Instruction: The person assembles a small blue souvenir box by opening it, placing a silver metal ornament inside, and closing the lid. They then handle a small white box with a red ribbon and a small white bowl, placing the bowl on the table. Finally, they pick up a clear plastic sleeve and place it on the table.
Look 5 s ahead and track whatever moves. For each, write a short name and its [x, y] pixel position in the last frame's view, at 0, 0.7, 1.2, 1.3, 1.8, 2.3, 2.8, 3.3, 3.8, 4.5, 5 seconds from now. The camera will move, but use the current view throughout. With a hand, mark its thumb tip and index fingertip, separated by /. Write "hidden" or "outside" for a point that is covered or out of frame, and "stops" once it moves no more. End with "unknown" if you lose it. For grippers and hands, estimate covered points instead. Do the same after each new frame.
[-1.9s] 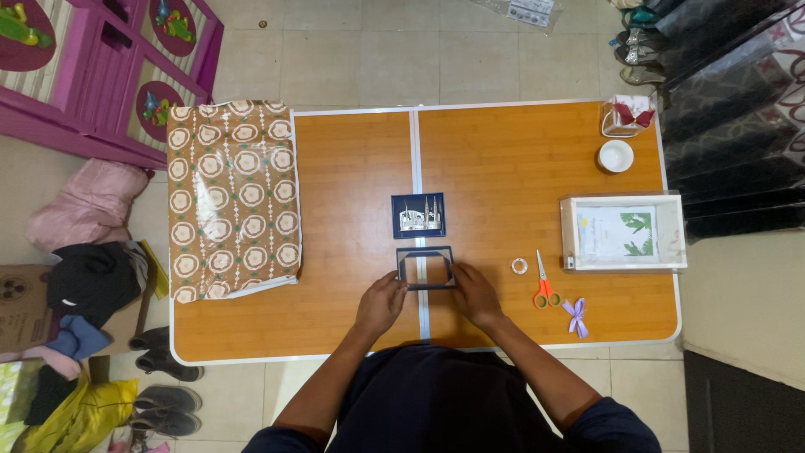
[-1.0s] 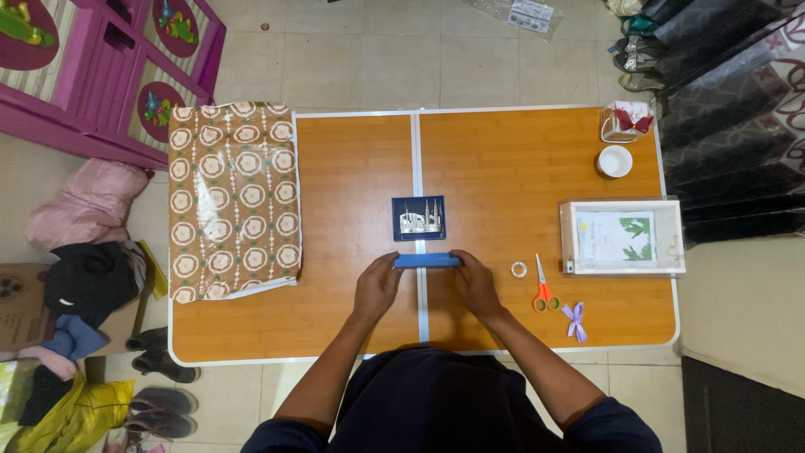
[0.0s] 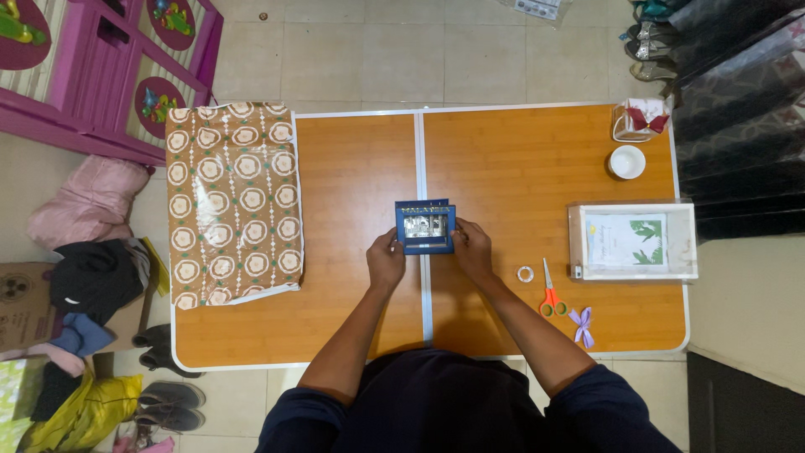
right hand: [453, 231]/[456, 216] [452, 225]/[452, 213] [449, 226]/[451, 211] [449, 226]/[451, 211] [451, 226]/[452, 212] [446, 231]/[449, 212] [447, 233]/[449, 219] [448, 238]/[451, 222] [442, 248]/[447, 224] stops

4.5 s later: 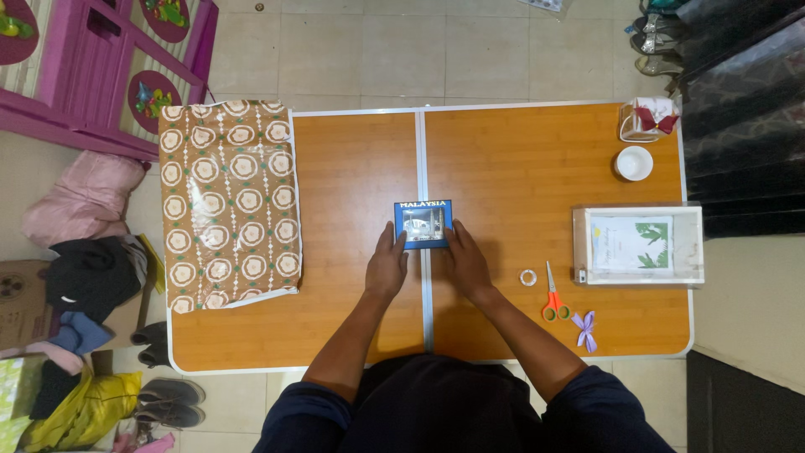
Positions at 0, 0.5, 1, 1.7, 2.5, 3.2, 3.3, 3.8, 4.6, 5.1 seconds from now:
blue Malaysia box lid with clear window: [423, 224] [424, 223] [424, 203] [425, 184] [426, 186] [439, 197] stops
dark blue box base with silver ornament: [423, 225] [424, 225] [424, 206] [425, 187] [426, 188] [439, 198] stops
left hand: [404, 254]/[404, 232] [403, 248]/[404, 236] [402, 229]/[402, 217] [401, 211]/[402, 198] [407, 226]/[406, 204] [413, 274]/[406, 253] [417, 276]/[409, 254] [452, 274]/[445, 246] [583, 238]/[576, 206] [620, 196]/[608, 168]
right hand: [447, 251]/[447, 228] [447, 250]/[445, 229] [446, 232]/[448, 210] [445, 210]/[447, 190] [444, 219]/[450, 195] [465, 262]/[472, 241] [465, 263]/[473, 242] [500, 259]/[520, 240] [625, 233]/[652, 216] [657, 192]/[683, 175]

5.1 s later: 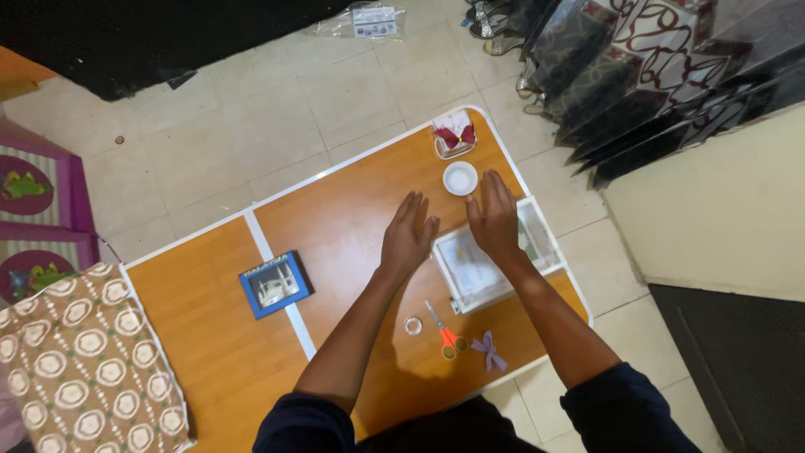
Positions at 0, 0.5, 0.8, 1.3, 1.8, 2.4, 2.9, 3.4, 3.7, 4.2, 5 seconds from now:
small clear and white gift box with red bow: [453, 135] [453, 135] [450, 140] [450, 140] [434, 160] [373, 263] [326, 326] [318, 341] stops
left hand: [434, 219]/[418, 195] [441, 175]/[427, 154] [446, 162]/[431, 141] [445, 160]/[431, 137] [425, 182]/[414, 164] [367, 285]/[353, 261] [323, 342]/[313, 322] [321, 356]/[310, 335] [319, 352]/[304, 332] [318, 354]/[302, 333] [314, 368]/[303, 350]
right hand: [471, 199]/[486, 175] [472, 168]/[482, 145] [471, 155]/[482, 132] [466, 153]/[469, 131] [452, 174]/[455, 152] [392, 274]/[395, 254] [347, 338]/[339, 320] [338, 350]/[331, 336] [337, 351]/[331, 336] [339, 351]/[333, 332] [350, 351]/[346, 325]

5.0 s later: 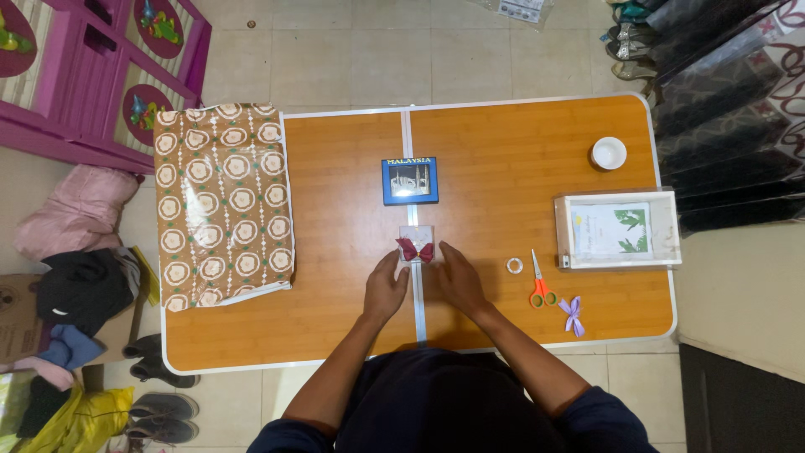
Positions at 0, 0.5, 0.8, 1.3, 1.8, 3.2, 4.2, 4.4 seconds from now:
small white bowl: [609, 154] [609, 154] [609, 154] [609, 154] [609, 154] [602, 152] [557, 170] [529, 182]
left hand: [406, 267]/[397, 250] [423, 276]/[417, 253] [436, 274]/[430, 250] [475, 254]/[472, 235] [549, 210]/[545, 190] [593, 169]/[591, 140] [547, 192]/[538, 157] [523, 203]/[511, 167]
right hand: [440, 266]/[443, 242] [454, 266]/[460, 247] [465, 265]/[473, 245] [504, 247]/[516, 228] [589, 204]/[611, 186] [607, 164]/[607, 146] [562, 191]/[562, 163] [534, 203]/[533, 175]

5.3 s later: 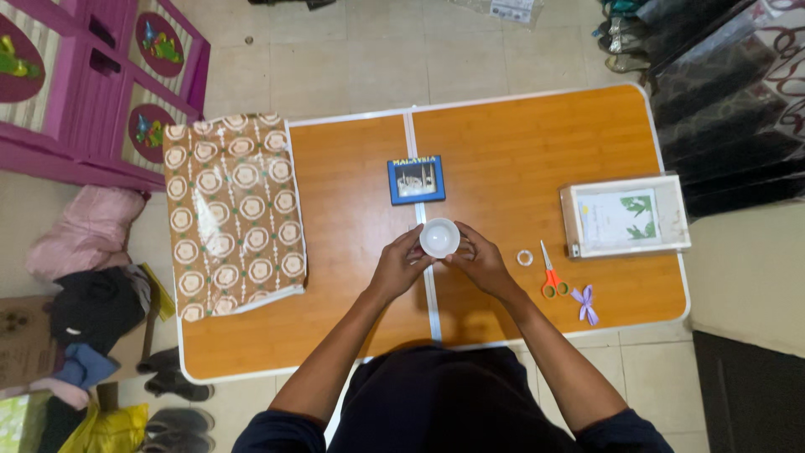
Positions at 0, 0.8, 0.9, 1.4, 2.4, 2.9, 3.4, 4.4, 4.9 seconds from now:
small white bowl: [439, 238] [430, 287] stops
left hand: [434, 258]/[421, 225] [427, 303]/[416, 273] [427, 304]/[414, 275] [424, 305]/[414, 277] [420, 283]/[407, 263] [419, 263]/[411, 241] [418, 260]/[410, 241] [415, 227]/[410, 231] [409, 227]/[412, 216]
right hand: [447, 256]/[453, 223] [436, 302]/[437, 273] [434, 304]/[435, 276] [432, 305]/[432, 281] [447, 284]/[450, 260] [437, 261]/[442, 238] [446, 254]/[442, 239] stops

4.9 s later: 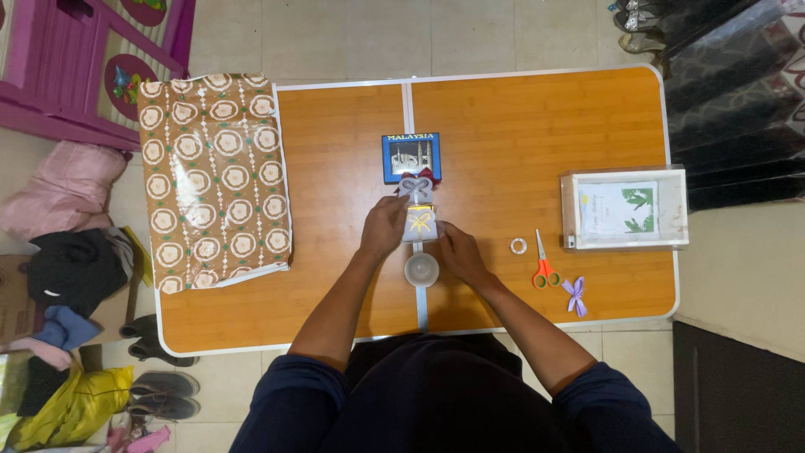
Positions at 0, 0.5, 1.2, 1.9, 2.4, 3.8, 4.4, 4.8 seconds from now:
left hand: [404, 208]/[407, 196] [405, 219]/[404, 195] [406, 231]/[398, 204] [419, 243]/[411, 201] [423, 241]/[407, 198] [412, 227]/[410, 187] [420, 250]/[408, 185] [420, 250]/[408, 184]
right hand: [442, 233]/[435, 224] [446, 235]/[454, 206] [444, 232]/[443, 216] [443, 236]/[445, 216] [433, 248]/[442, 214] [431, 239]/[445, 202] [432, 240]/[444, 200] [435, 238]/[449, 205]

